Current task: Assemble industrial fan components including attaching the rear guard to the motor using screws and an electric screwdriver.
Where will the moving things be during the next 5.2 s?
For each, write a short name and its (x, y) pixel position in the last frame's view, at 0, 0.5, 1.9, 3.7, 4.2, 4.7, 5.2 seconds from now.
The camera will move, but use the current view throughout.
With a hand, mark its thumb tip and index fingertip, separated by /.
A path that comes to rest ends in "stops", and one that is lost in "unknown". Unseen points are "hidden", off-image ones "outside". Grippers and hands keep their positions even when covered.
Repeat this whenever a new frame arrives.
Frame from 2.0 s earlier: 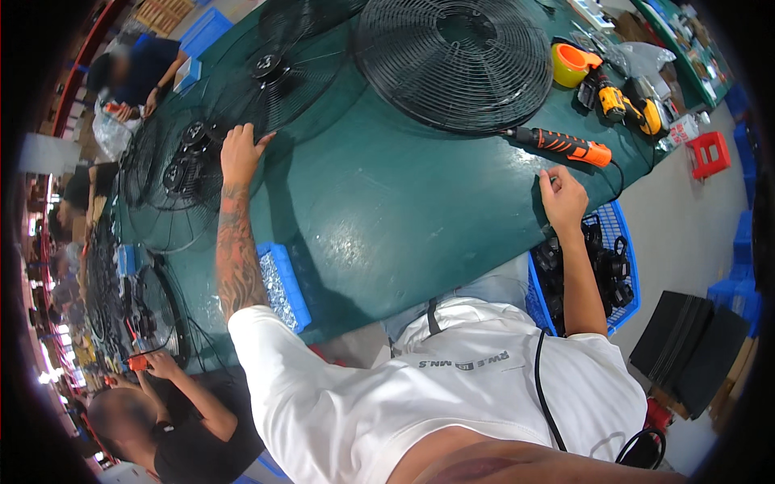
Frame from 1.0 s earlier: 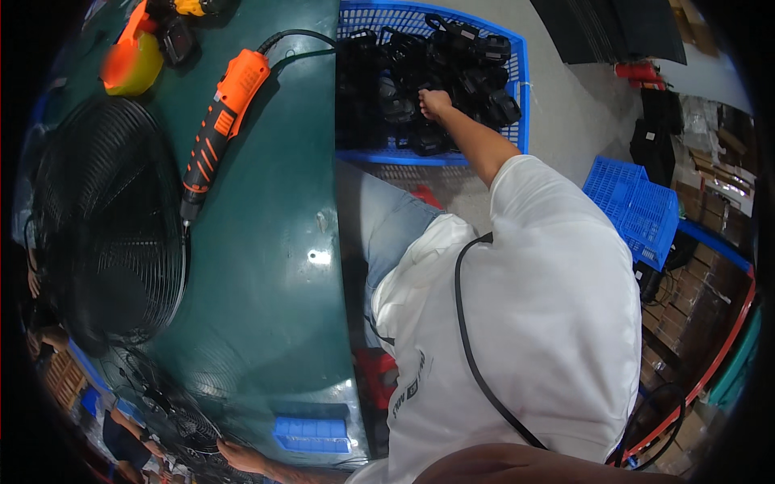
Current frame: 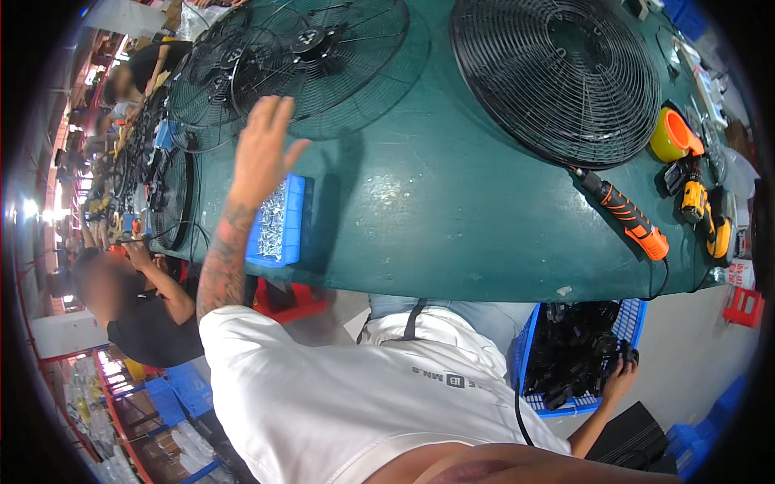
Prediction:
black fan motor with handle: (626, 356) (460, 272) (420, 230) (402, 228) stops
round black wire fan guard: (559, 67) (559, 67) (559, 67) (406, 231) (412, 233) stops
left hand: (301, 143)/(288, 101) (410, 336)/(413, 240) (418, 271)/(379, 209) (264, 236)/(286, 210) (272, 239)/(295, 217) (286, 248)/(290, 226) (275, 246)/(271, 225)
right hand: (626, 360)/(630, 364) (503, 230)/(489, 243) (395, 262)/(412, 194) (637, 245)/(563, 186) (573, 204)/(539, 169) (556, 228)/(538, 194) (568, 232)/(545, 203)

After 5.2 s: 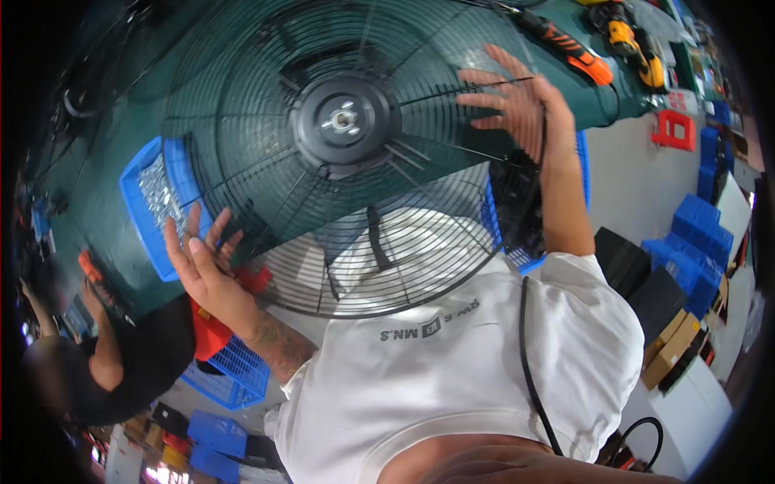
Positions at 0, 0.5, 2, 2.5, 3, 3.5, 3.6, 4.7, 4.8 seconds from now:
round black wire fan guard: (349, 136) (367, 122) (354, 127) stops
orange and black electric screwdriver: (567, 48) (567, 48) (584, 65) (692, 120) (685, 182) (683, 222) (673, 199) outside (402, 13)
small silver screws: hidden hidden (156, 227) (232, 202) (409, 168) (402, 180) (397, 179) hidden hidden
left hand: (188, 240)/(171, 219) (188, 204)/(173, 182) (151, 200)/(157, 217) (174, 147)/(197, 135) (417, 176)/(410, 178) (418, 193)/(403, 175) (413, 192)/(396, 171) (171, 155)/(166, 150) (172, 157)/(168, 154)
right hand: (543, 71)/(491, 51) (585, 37)/(550, 44) (574, 54)/(554, 48) (716, 130)/(713, 97) unknown

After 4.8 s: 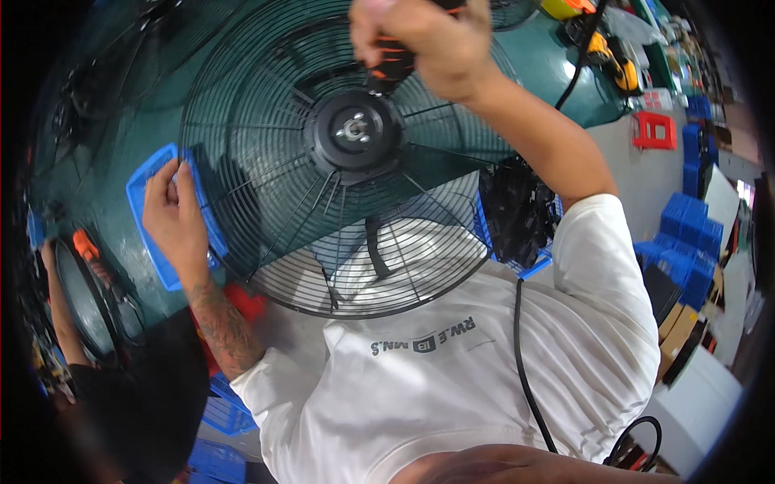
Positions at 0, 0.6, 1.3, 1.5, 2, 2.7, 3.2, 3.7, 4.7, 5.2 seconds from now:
round black wire fan guard: (351, 143) (333, 153) (333, 153) (333, 153) (333, 153) (359, 141) (363, 142) (362, 144) (351, 141) (351, 141)
orange and black electric screwdriver: (406, 36) outside (500, 106) (494, 126) (445, 109) (302, 62) (325, 24) (301, 19) (574, 119) (584, 150)
small silver screws: hidden (158, 186) (322, 199) (326, 194) (322, 198) hidden hidden hidden hidden (354, 209)
left hand: (181, 169)/(175, 167) (163, 182)/(163, 157) (333, 207)/(323, 193) (333, 205)/(326, 193) (330, 202)/(323, 190) (193, 177)/(191, 167) (195, 176)/(193, 166) (193, 175)/(191, 165) (334, 178)/(369, 174) (362, 200)/(386, 194)
right hand: (356, 4)/outside outside unknown

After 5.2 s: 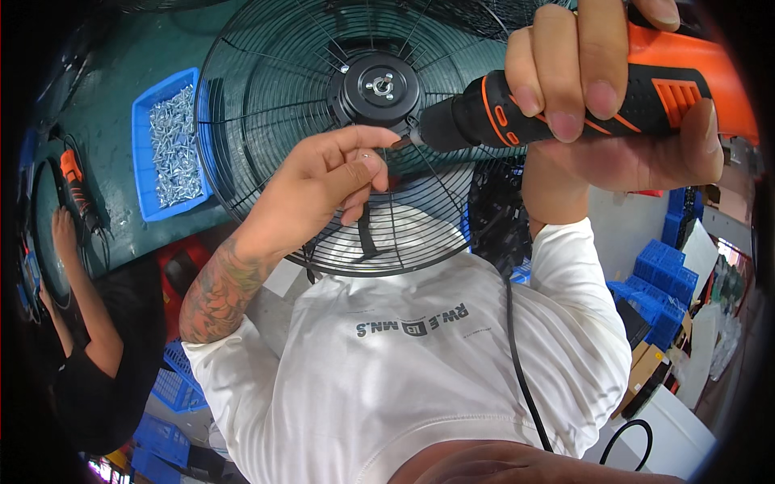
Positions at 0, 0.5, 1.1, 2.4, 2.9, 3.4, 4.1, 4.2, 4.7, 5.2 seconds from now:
orange and black electric screwdriver: (593, 99) (562, 94) (520, 59) (450, 32) (631, 149) (610, 115) (573, 83) (559, 81) (545, 64) (543, 74)
small silver screws: (363, 157) (373, 171) hidden (309, 143) (369, 147) (368, 155) (423, 115) (420, 108) (413, 108) (424, 109)
left hand: (376, 147)/(397, 152) (383, 177)/(378, 164) (323, 155)/(319, 111) (311, 149)/(305, 140) (374, 157)/(370, 141) (382, 162)/(375, 148) (225, 98)/(180, 75) (217, 99)/(176, 82) (200, 110)/(190, 90) (196, 111)/(191, 87)

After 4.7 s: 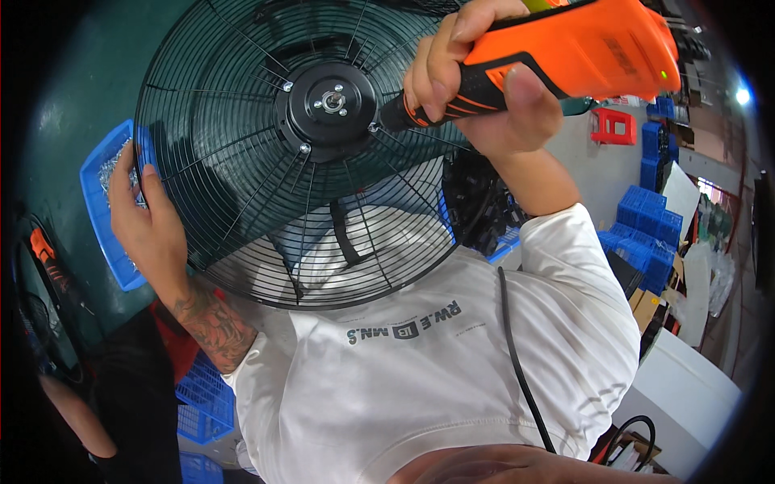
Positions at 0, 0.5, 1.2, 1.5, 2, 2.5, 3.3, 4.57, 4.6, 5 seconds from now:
black fan motor with handle: (331, 103) (331, 103) (331, 103) (331, 103) (331, 103) (310, 88) hidden hidden hidden hidden
round black wire fan guard: (318, 123) (317, 123) (311, 125) (305, 129) (308, 122) (299, 111) hidden hidden hidden hidden
orange and black electric screwdriver: (533, 67) (530, 77) outside outside outside (631, 18) (549, 118) (485, 46) stops
small silver screws: (373, 127) (386, 125) (403, 122) (403, 122) (403, 122) hidden hidden hidden hidden hidden
black fan motor with handle: hidden hidden hidden hidden hidden hidden hidden (501, 183) (502, 181) (476, 173)
left hand: (144, 164)/(130, 143) (140, 166)/(129, 140) (140, 169)/(130, 146) (136, 175)/(126, 149) (136, 172)/(122, 147) (142, 201)/(154, 167) unknown
right hand: (555, 105)/(474, 31) (435, 123)/(404, 61) outside outside outside (687, 46)/outside (587, 109)/(559, 90) (490, 185)/(498, 195) (491, 183)/(501, 192) (473, 155)/(492, 163)

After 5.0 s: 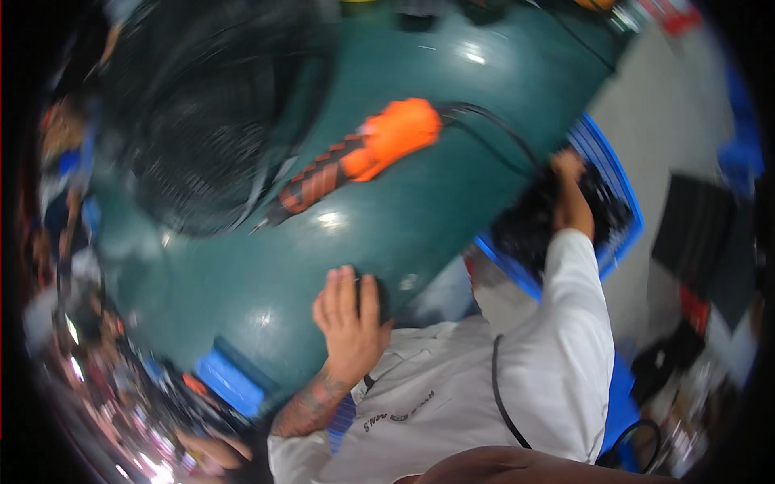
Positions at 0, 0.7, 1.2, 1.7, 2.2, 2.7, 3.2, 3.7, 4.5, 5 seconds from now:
black fan motor with handle: (555, 172) (531, 200) (350, 294) (260, 337) (263, 339) (265, 338) (262, 338) (259, 325) (249, 352) (249, 352)
round black wire fan guard: (212, 109) (212, 109) (212, 109) (212, 109) (212, 109) (212, 109) (212, 109) (197, 91) (197, 309) (276, 322)
left hand: (382, 317)/(362, 279) (406, 319)/(375, 281) (364, 398)/(279, 372) (311, 347)/(246, 334) (309, 349)/(251, 333) (312, 350)/(252, 332) (311, 347)/(253, 330) (303, 344)/(245, 329) (229, 417)/(205, 375) (245, 405)/(244, 375)
right hand: (541, 153)/(570, 147) (545, 208)/(558, 186) (358, 327)/(353, 257) (283, 355)/(230, 298) (295, 355)/(235, 327) (296, 353)/(239, 323) (296, 360)/(236, 323) (159, 156)/(160, 120) (129, 467)/(159, 471) (278, 300)/(267, 260)

